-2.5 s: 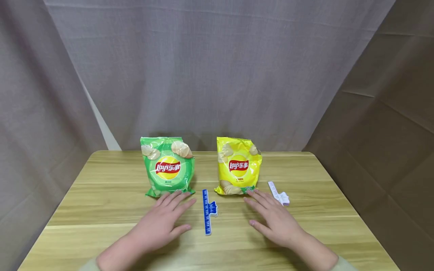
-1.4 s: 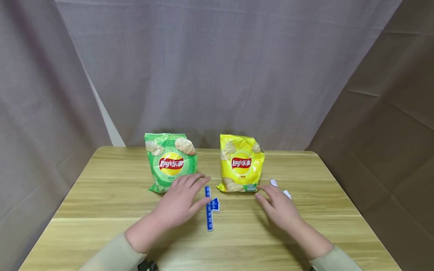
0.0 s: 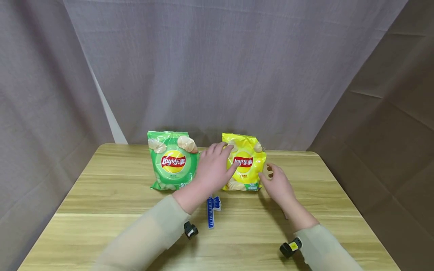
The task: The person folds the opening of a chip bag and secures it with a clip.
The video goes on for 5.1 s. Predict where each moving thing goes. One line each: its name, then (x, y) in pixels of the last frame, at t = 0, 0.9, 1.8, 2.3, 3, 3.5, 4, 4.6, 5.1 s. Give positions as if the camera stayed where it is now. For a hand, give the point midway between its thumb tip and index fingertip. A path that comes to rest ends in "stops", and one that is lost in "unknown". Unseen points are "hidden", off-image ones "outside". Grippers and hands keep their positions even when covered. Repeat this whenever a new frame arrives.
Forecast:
left hand: (243, 155) (252, 142) (252, 140) (255, 141) (256, 141) (255, 141) (255, 141) (254, 145) (258, 143)

